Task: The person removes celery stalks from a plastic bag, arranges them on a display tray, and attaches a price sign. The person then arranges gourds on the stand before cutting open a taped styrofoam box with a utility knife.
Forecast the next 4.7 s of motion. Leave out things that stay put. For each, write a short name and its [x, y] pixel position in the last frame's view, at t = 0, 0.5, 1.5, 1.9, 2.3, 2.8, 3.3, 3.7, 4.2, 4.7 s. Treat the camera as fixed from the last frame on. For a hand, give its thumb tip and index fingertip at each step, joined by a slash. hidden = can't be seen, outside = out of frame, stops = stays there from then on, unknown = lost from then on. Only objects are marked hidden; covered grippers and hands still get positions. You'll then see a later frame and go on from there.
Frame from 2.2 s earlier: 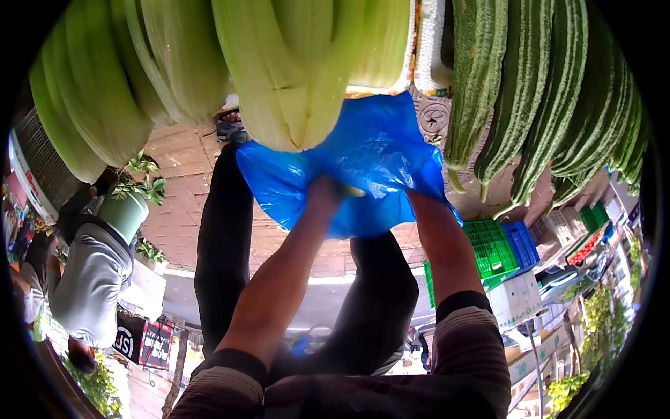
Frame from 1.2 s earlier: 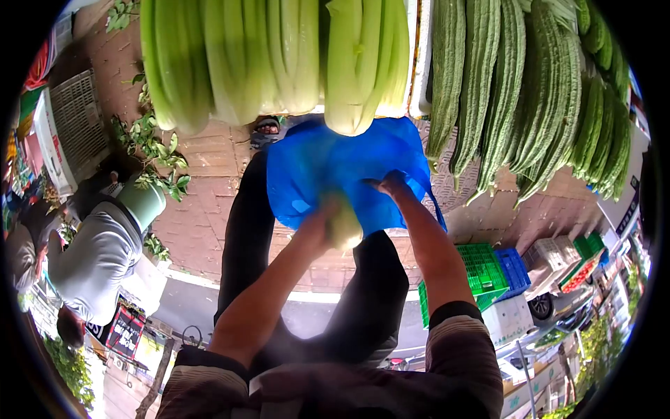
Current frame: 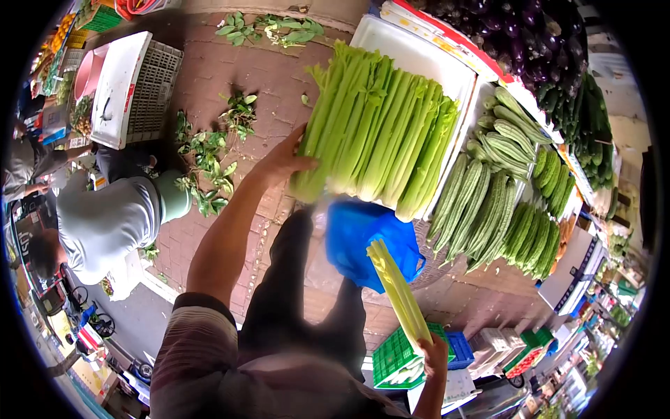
blue plastic bag: [368, 243] [368, 243] [374, 245] [374, 244] [374, 248] [377, 244] [382, 242] [389, 239] stops
green celery bunch: [326, 126] [332, 111] [332, 135] [332, 135] [332, 135] [332, 135] [332, 135] [332, 135] [341, 115] [341, 114]
pale celery bunch: [399, 294] [388, 157] [365, 131] stops
green celery bunch: hidden hidden hidden hidden hidden hidden [382, 265] [390, 295] [392, 131] [391, 139]
left hand: [319, 164]/[310, 126] [335, 131]/[321, 104] [316, 218]/[312, 218] [374, 218]/[371, 213] [375, 213]/[376, 211] [382, 213]/[381, 204] [380, 230]/[375, 218] [347, 193]/[340, 181] [356, 137]/[327, 107] [356, 133]/[327, 105]
right hand: [420, 340]/[421, 332] [391, 236]/[373, 220] [377, 271]/[374, 270] [390, 232]/[390, 232] [376, 225]/[378, 221] [387, 227]/[388, 222] [382, 280]/[388, 282] [398, 353]/[396, 343] [367, 184]/[393, 174] [376, 186]/[392, 178]

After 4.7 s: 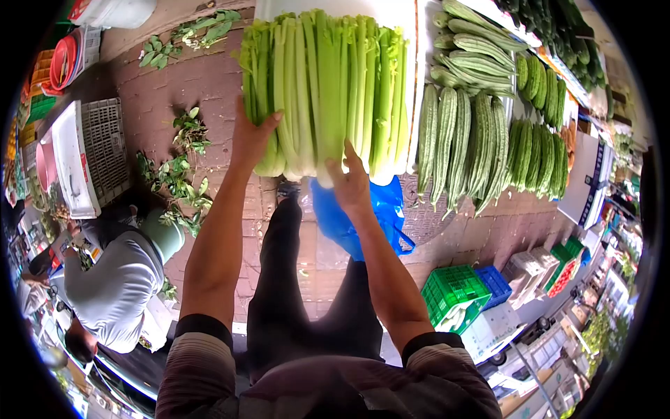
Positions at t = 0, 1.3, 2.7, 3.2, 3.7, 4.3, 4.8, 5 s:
blue plastic bag: [361, 218] [373, 201] [369, 199] [366, 202] [364, 205] [360, 212] stops
green celery bunch: [262, 96] [255, 114] stops
green celery bunch: hidden hidden hidden hidden [368, 205] [368, 242] [356, 257] [352, 270]
left hand: [280, 112]/[242, 94] [353, 183]/[355, 182] [387, 205]/[385, 196] [360, 185]/[365, 185] [368, 184]/[374, 182] [365, 225]/[365, 223] [362, 259]/[357, 257] [353, 292]/[344, 281]
right hand: [329, 162]/[347, 144] [377, 181]/[379, 180] [380, 193]/[380, 195] [375, 195]/[372, 193] [378, 193]/[378, 190] [380, 194]/[384, 190] [378, 204]/[386, 200] [378, 223]/[389, 219]

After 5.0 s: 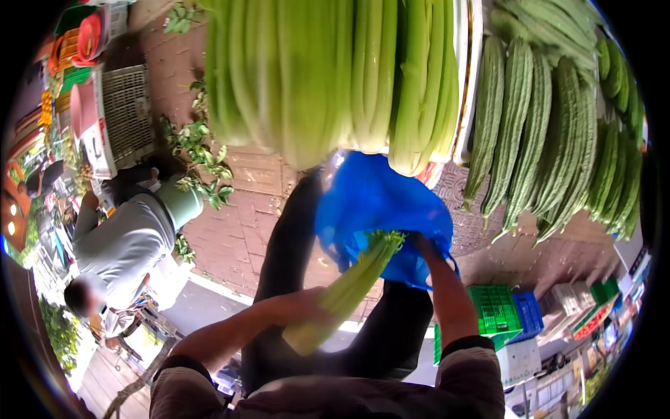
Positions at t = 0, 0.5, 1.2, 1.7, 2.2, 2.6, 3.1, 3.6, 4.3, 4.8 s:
blue plastic bag: [383, 215] [398, 265] [429, 356] [437, 361] [386, 334] [370, 329] [374, 345] [401, 355] [250, 328] [212, 223]
green celery bunch: [345, 291] [213, 291] [103, 308] [180, 52] [229, 42] stops
pale celery bunch: hidden hidden hidden hidden hidden hidden hidden hidden [325, 410] [347, 232]
left hand: [335, 325]/[336, 301] [160, 367]/[211, 295] [70, 327]/[98, 285] [143, 126]/[153, 76] [206, 84]/[205, 61] [220, 83]/[206, 58] [176, 172]/[184, 164] [275, 247]/[287, 238] [155, 229]/[170, 236] [124, 259]/[134, 267]
right hand: [409, 226]/[425, 222] [401, 320]/[421, 312] [452, 396]/[466, 389] [412, 396]/[428, 389] [359, 367]/[378, 358] [347, 362]/[366, 353] [349, 376]/[369, 367] [384, 398]/[402, 387] outside outside/[394, 406]

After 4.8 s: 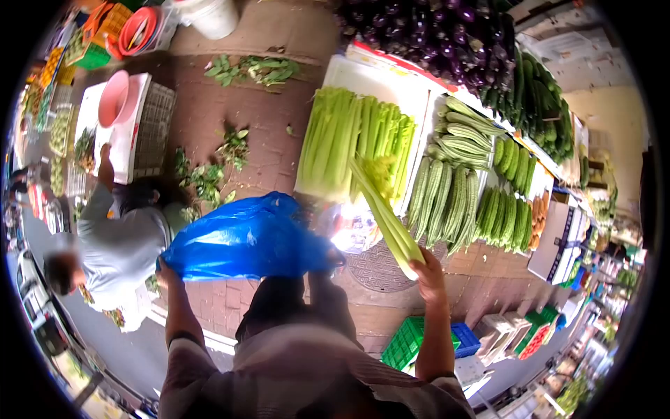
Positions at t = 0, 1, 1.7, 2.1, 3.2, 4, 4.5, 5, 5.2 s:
blue plastic bag: [251, 241] [248, 216] [389, 317] [469, 345] [498, 358] [593, 302] [588, 263] [570, 257] [567, 256]
pale celery bunch: [385, 218] [343, 146] [343, 146] [343, 146] [343, 146] hidden hidden hidden hidden
left hand: [160, 255]/[160, 266] [299, 265]/[289, 250] [399, 353]/[399, 341] [455, 359]/[470, 351] [514, 308]/[513, 301] [564, 273]/[562, 268] [581, 244]/[578, 236] [573, 232]/[571, 224] [576, 233]/[574, 225]
right hand: [410, 262]/[410, 246] [302, 260]/[305, 252] [417, 343]/[415, 339] [465, 381]/[467, 380] [509, 365]/[509, 362] [596, 307]/[598, 305] [591, 245]/[594, 240] [576, 256]/[579, 255] [575, 252]/[574, 252]

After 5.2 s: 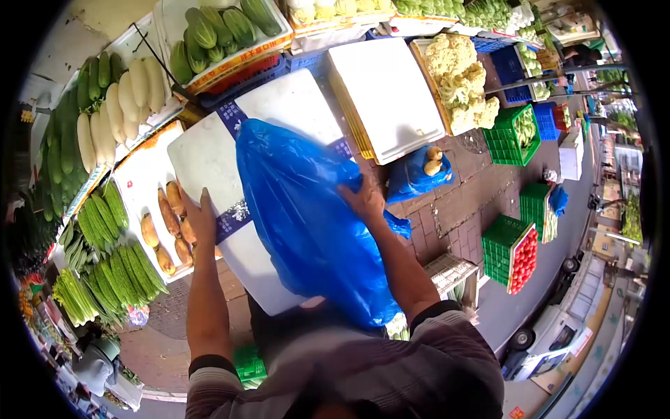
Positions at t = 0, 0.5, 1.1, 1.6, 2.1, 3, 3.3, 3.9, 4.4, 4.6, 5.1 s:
blue plastic bag: [309, 218] [316, 214] [313, 193] [273, 180] stops
taped white styrofoam box: [267, 189] [261, 187] [282, 186] [280, 178] [289, 171] [279, 182] [282, 198] stops
white 3元 price sign: hidden hidden hidden outside outside outside [126, 65] [317, 389] [302, 394] [300, 418] [296, 389]
thin wooden stick: hidden hidden hidden hidden outside [195, 8] [240, 62] [289, 217] [326, 307] [300, 340] [215, 369]
left hand: [204, 191]/[183, 186] [205, 190]/[181, 191] [210, 201]/[193, 217] [209, 215]/[197, 225] [211, 212]/[203, 222] [207, 214]/[201, 222] [181, 236]/[181, 240] [309, 361]/[301, 350] [298, 365]/[297, 357] [299, 392]/[296, 387] [303, 377]/[308, 375]
right hand: [340, 185]/[361, 173] [342, 186]/[361, 175] [351, 169]/[349, 174] [230, 18]/[228, 23] outside outside [195, 56]/[189, 66] [357, 285]/[353, 285] [311, 309]/[314, 307] [290, 343]/[291, 338] [206, 369]/[205, 365]

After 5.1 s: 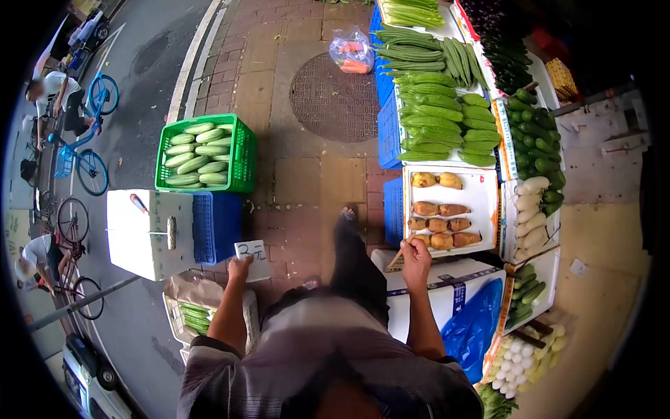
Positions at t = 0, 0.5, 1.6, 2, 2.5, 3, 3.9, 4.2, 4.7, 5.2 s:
white 3元 price sign: [252, 260] [246, 162] outside outside outside outside outside outside stops
thin wooden stick: [399, 255] [382, 60] outside outside outside outside outside outside outside outside
left hand: [249, 259]/[244, 260] [245, 175]/[246, 181] outside outside outside outside outside outside stops
right hand: [403, 243]/[405, 243] [391, 54]/[394, 50] outside outside outside outside outside outside outside outside

